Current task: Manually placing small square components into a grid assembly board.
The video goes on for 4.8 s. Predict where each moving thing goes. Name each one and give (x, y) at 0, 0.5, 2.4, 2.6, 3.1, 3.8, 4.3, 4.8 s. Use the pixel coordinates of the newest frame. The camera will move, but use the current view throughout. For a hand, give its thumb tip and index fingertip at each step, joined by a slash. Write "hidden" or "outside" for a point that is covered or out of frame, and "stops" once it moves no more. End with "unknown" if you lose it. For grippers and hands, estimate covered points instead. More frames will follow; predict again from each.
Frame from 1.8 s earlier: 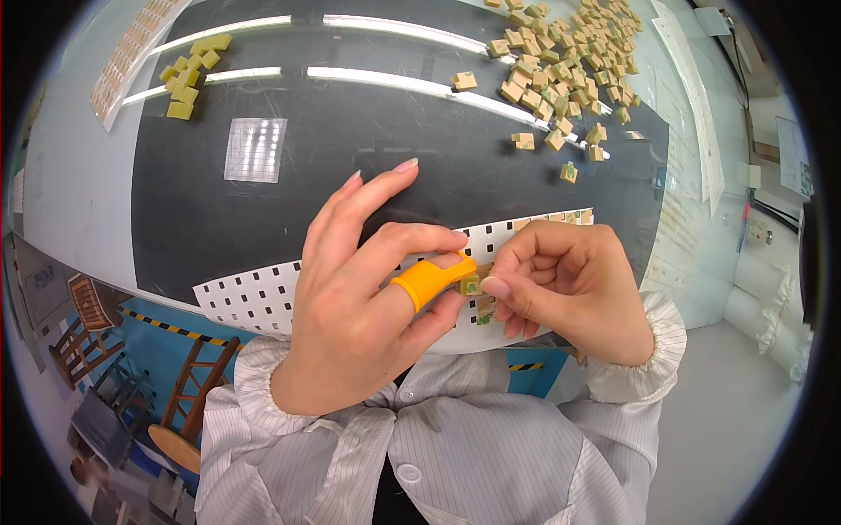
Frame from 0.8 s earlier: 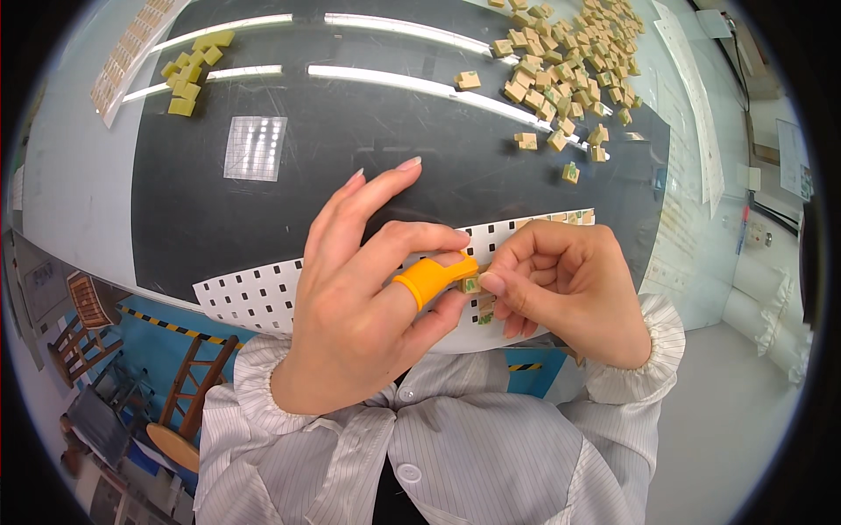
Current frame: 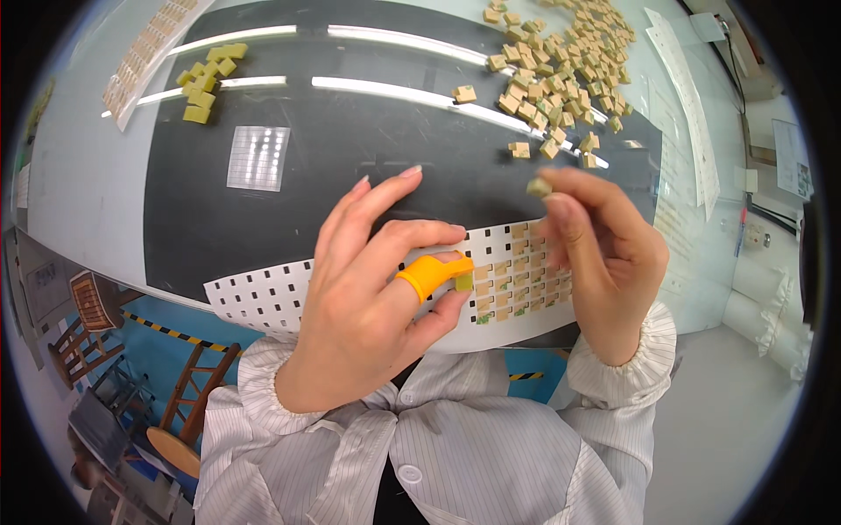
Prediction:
small yellow-green block: hidden hidden (370, 130) (345, 97) (351, 98) (354, 132) (480, 189) (481, 287)
left hand: (440, 294)/(451, 268) (468, 296)/(466, 270) (474, 303)/(461, 277) (475, 301)/(458, 281) (473, 301)/(457, 281) (470, 298)/(463, 269) (457, 295)/(455, 258) (454, 306)/(448, 238)
right hand: (541, 208)/(548, 181) (422, 87)/(399, 63) (392, 139)/(378, 114) (368, 103)/(347, 80) (380, 103)/(345, 87) (379, 136)/(352, 118) (496, 202)/(486, 184) (491, 298)/(487, 279)

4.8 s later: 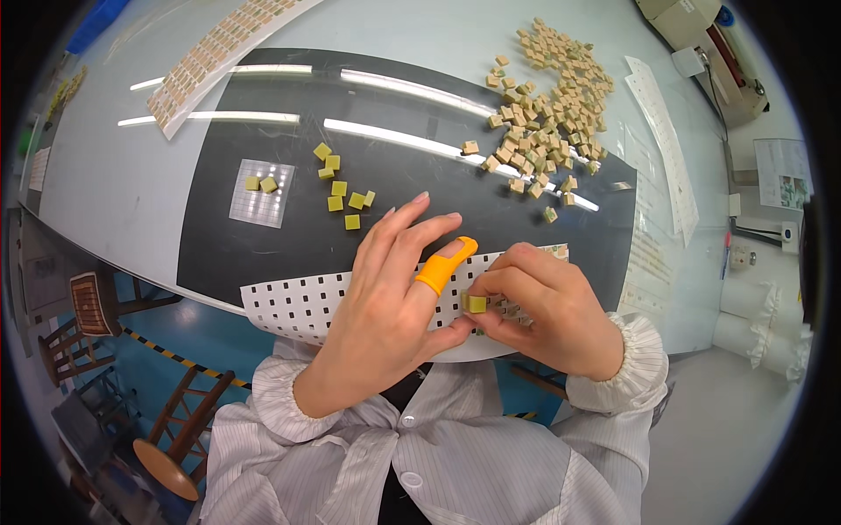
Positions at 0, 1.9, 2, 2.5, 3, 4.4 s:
left hand: (454, 321)/(450, 261) (447, 316)/(445, 299) (446, 316)/(444, 299) (448, 321)/(454, 296) (449, 322)/(459, 298) (449, 319)/(460, 296)
right hand: (485, 314)/(482, 294) (492, 304)/(498, 291) (490, 305)/(502, 292) (500, 301)/(504, 302) (488, 311)/(492, 311) (478, 317)/(489, 299)

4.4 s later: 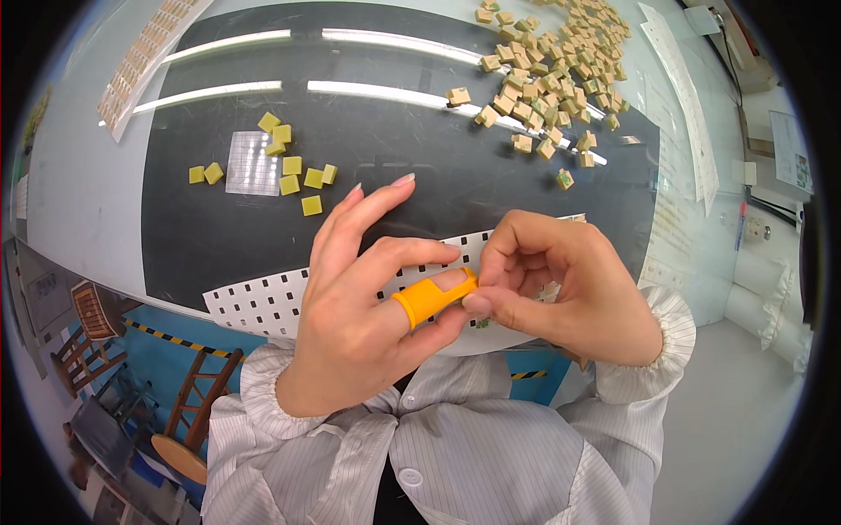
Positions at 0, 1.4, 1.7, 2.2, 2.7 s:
right hand: (478, 309)/(491, 287) (482, 314)/(497, 294) (510, 272)/(517, 257) (514, 285)/(528, 273) (518, 279)/(524, 267)

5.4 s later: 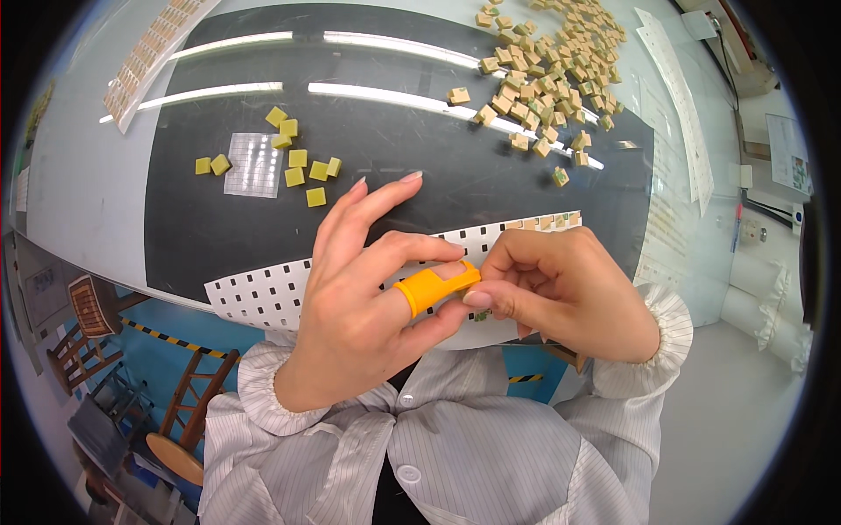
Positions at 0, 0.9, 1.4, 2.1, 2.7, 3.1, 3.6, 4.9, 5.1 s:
right hand: (476, 295)/(503, 299) (493, 298)/(500, 283) (496, 295)/(511, 287) (486, 287)/(493, 293) unknown

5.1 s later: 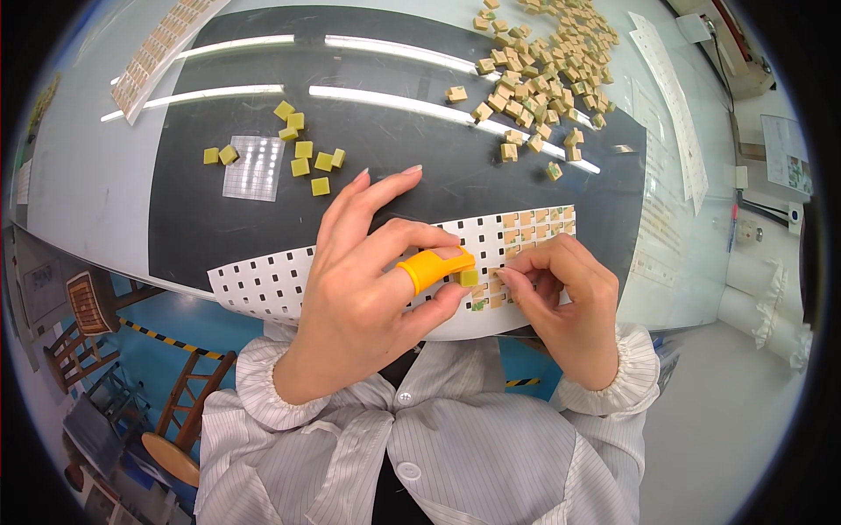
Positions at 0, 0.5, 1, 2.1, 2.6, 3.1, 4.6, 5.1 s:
small yellow-green block: (469, 279) (472, 280) hidden (516, 173) stops
right hand: (508, 277)/(520, 271) (489, 274)/(492, 283) (482, 274)/(489, 282) (519, 244)/(524, 218) (495, 301)/(497, 287) (495, 300)/(499, 289) (483, 277)/(493, 282) unknown

